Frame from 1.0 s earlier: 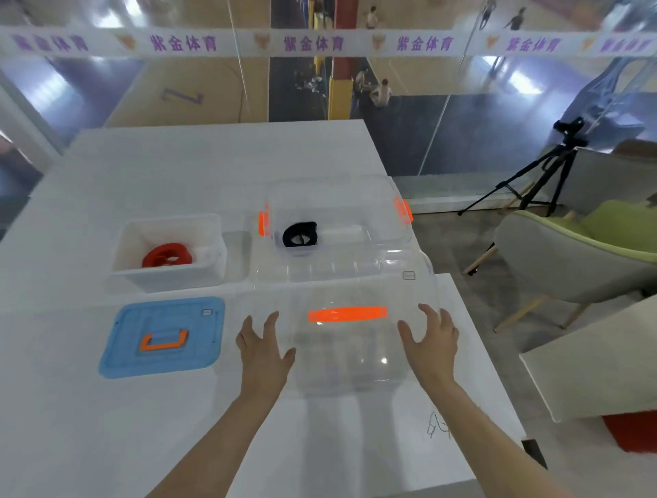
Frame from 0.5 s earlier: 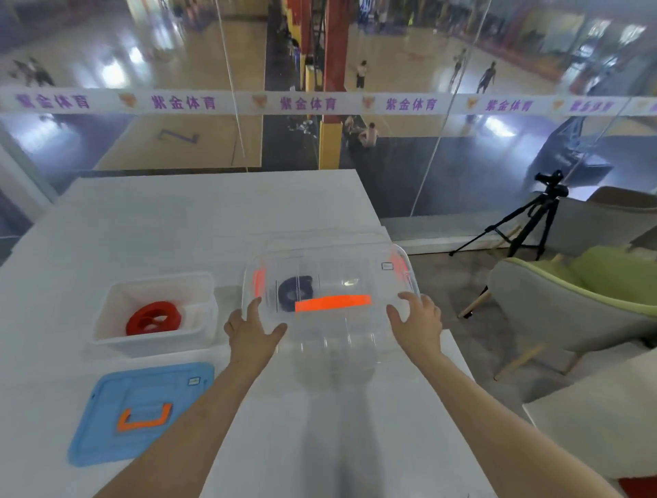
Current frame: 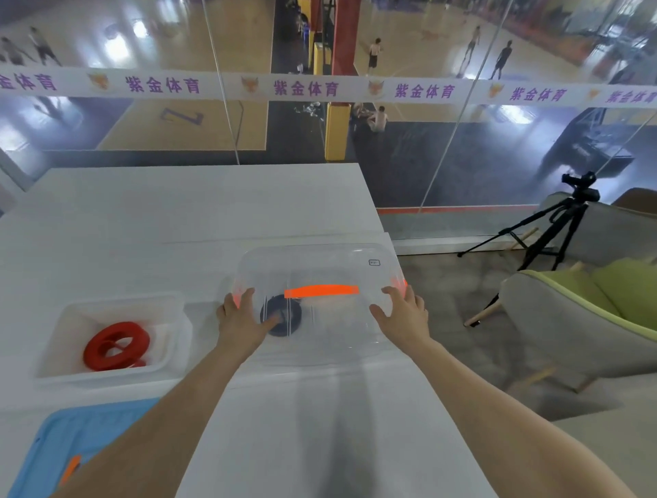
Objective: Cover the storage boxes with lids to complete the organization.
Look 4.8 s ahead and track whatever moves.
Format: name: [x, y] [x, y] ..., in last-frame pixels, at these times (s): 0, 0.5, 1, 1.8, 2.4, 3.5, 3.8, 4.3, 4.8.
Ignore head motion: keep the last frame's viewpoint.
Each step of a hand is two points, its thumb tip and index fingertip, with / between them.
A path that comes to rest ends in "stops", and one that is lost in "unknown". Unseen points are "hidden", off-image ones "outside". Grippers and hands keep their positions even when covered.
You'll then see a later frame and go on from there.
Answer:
blue lid with orange handle: [92, 452] [92, 452] [92, 452] [92, 452] [91, 461] [69, 357] [96, 329] [100, 337] [99, 337]
left hand: [276, 316]/[249, 290] [278, 321]/[252, 295] [276, 324]/[260, 303] [19, 476]/[23, 441] [46, 474]/[48, 447] outside [42, 338]/[40, 316] [69, 368]/[55, 337] [66, 367]/[54, 334]
right hand: [372, 307]/[384, 293] [374, 310]/[385, 289] [355, 313]/[365, 298] [96, 482]/[119, 455] [125, 467]/[151, 440] [113, 375]/[136, 349] [114, 342]/[150, 317] [114, 361]/[152, 332] [112, 360]/[149, 332]

